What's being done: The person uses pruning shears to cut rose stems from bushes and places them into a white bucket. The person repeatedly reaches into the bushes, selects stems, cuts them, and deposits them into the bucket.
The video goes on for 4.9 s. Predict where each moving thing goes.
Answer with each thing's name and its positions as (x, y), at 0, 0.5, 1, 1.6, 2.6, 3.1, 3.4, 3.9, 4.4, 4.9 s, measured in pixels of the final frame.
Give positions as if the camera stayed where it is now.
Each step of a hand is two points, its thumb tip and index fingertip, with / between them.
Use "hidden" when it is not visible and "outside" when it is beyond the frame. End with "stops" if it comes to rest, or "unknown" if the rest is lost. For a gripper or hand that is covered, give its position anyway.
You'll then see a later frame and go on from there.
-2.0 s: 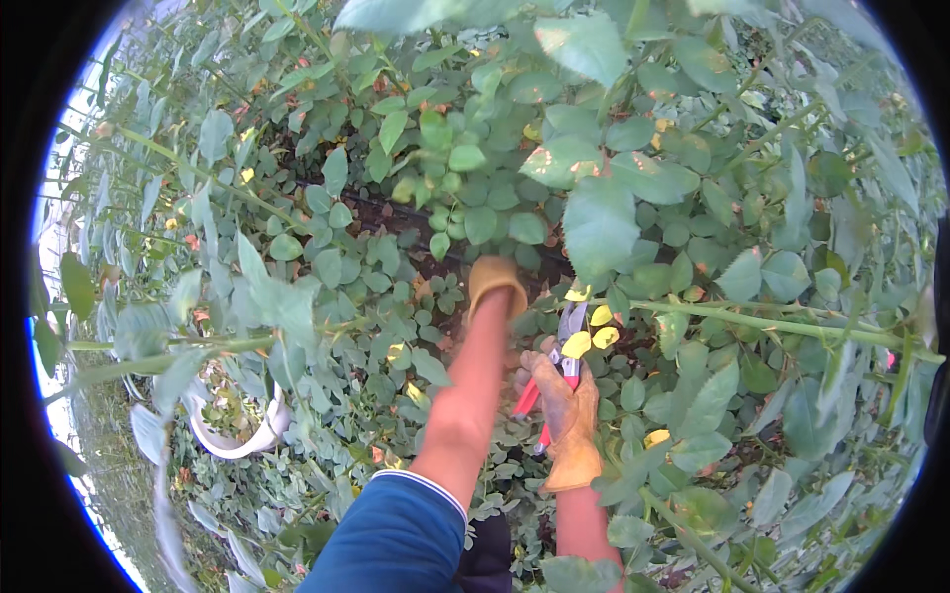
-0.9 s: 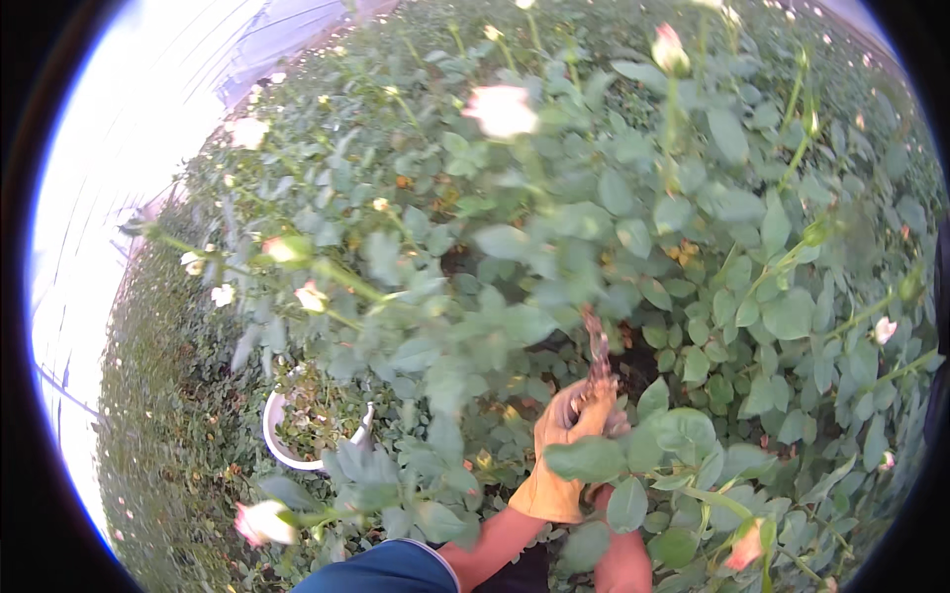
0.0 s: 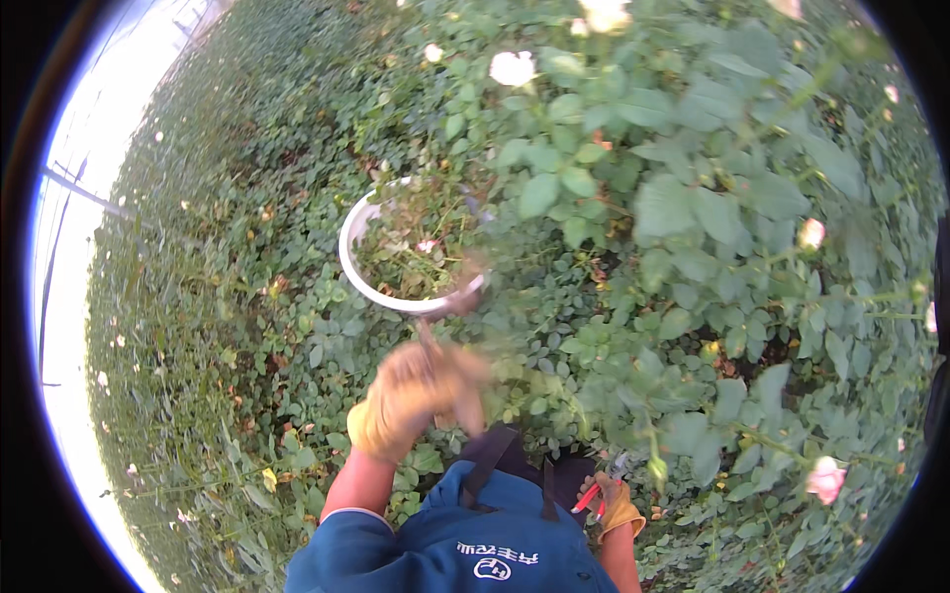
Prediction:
red-handled pruning shears: (592, 494) (598, 496) (583, 512) (546, 497) (637, 517) (701, 534) (702, 541) (708, 497) (677, 457) (696, 448)
white bucket: (414, 248) (414, 248) (418, 247) (400, 255) (412, 362) (472, 382) (474, 384) (486, 392) (500, 405) (500, 405)
dried brown rose stem: (435, 338) (363, 251) (411, 262) hidden hidden hidden hidden hidden hidden hidden
long thin green stem with bud: hidden hidden hidden hidden hidden (443, 378) (446, 397) (447, 405) (545, 435) (545, 435)
left hand: (456, 377)/(479, 370) (364, 227)/(377, 227) (396, 293)/(402, 300) (401, 298)/(410, 306) (393, 444)/(402, 447) (447, 450)/(450, 451) (451, 447)/(455, 452) (465, 472)/(466, 480) (678, 475)/(673, 452) (649, 438)/(636, 425)
right hand: (600, 473)/(594, 476) (600, 480)/(594, 489) (583, 495)/(578, 501) (528, 493)/(527, 506) (633, 512)/(622, 508) (693, 539)/(688, 520) (691, 541)/(683, 528) (698, 491)/(706, 485) (674, 466)/(679, 461) (701, 441)/(689, 436)

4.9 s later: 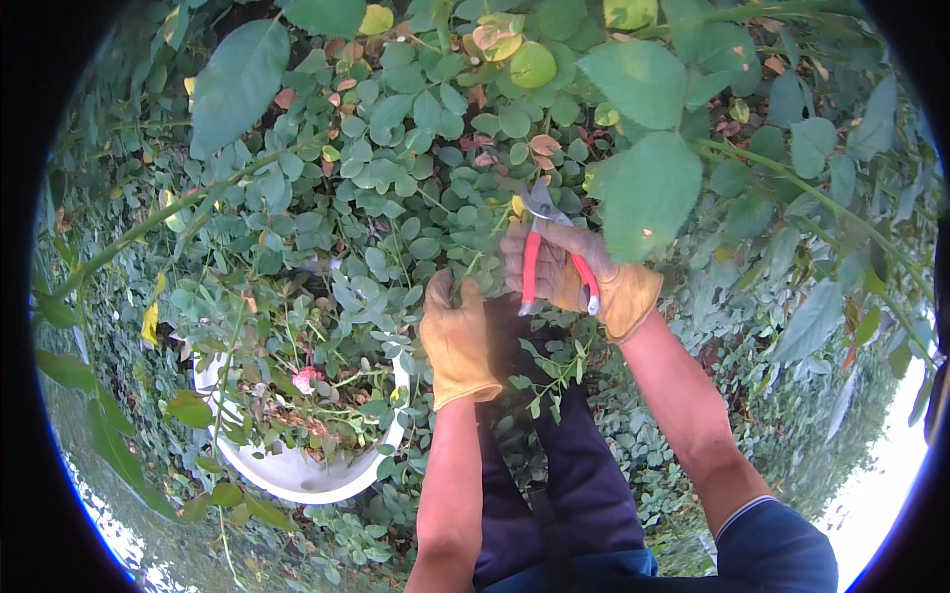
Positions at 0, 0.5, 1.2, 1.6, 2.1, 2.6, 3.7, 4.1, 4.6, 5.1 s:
red-handled pruning shears: (549, 237) (548, 235) (554, 230) (576, 266) (602, 130) (611, 130) (542, 185) (573, 143) (630, 148) (592, 275)
left hand: (468, 280)/(444, 273) (477, 285)/(458, 282) (481, 275)/(473, 274) (456, 257)/(447, 253) (443, 227)/(433, 216) (372, 23)/(375, 0) (333, 60)/(325, 28) (363, 54)/(352, 27) (357, 62)/(349, 27) (399, 67)/(375, 31)
right hand: (543, 220)/(516, 230) (533, 221)/(518, 239) (539, 241)/(538, 238) (560, 280)/(554, 265) (569, 109)/(556, 107) (588, 125)/(573, 112) (509, 189)/(506, 172) (534, 133)/(527, 123) (602, 126)/(593, 121) (571, 241)/(571, 226)

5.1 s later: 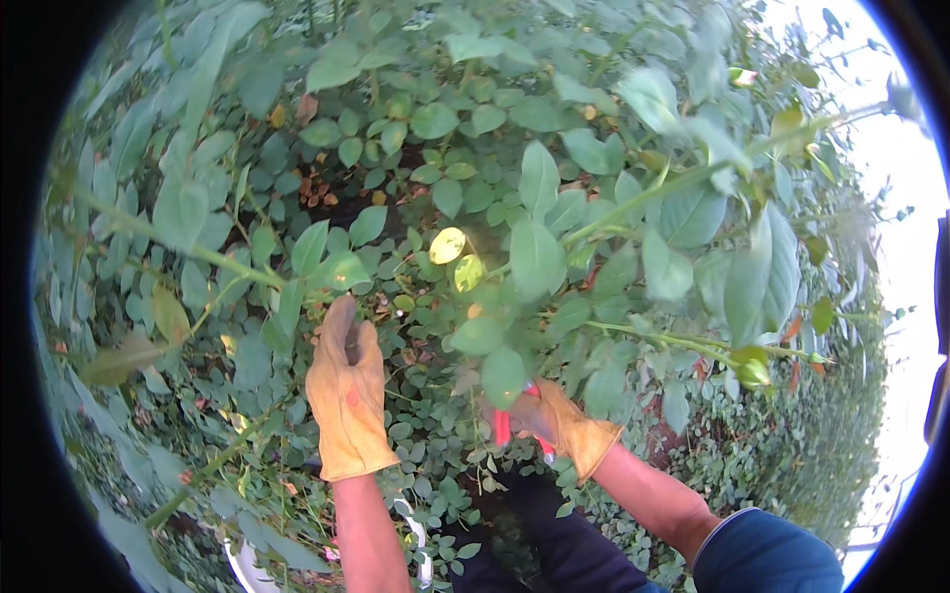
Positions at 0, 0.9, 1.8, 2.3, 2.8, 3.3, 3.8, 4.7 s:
red-handled pruning shears: (517, 411) (588, 488) (570, 576) (588, 553) (587, 548) (560, 558) (543, 547) (307, 478)
white bucket: (324, 551) (324, 551) (324, 551) (327, 559) (328, 549) (318, 566) outside (323, 552)
leafy rose cutting: hidden (632, 349) (561, 327) hidden hidden hidden hidden hidden
left hand: (365, 329)/(340, 302) (619, 408)/(624, 383) (598, 374)/(580, 331) outside outside outside outside outside
right hand: (493, 397)/(494, 385) (574, 485)/(566, 490) (559, 592)/outside (572, 569)/(567, 563) (568, 558)/(568, 554) (544, 574)/(547, 562) (538, 573)/(542, 548) (305, 498)/(312, 472)

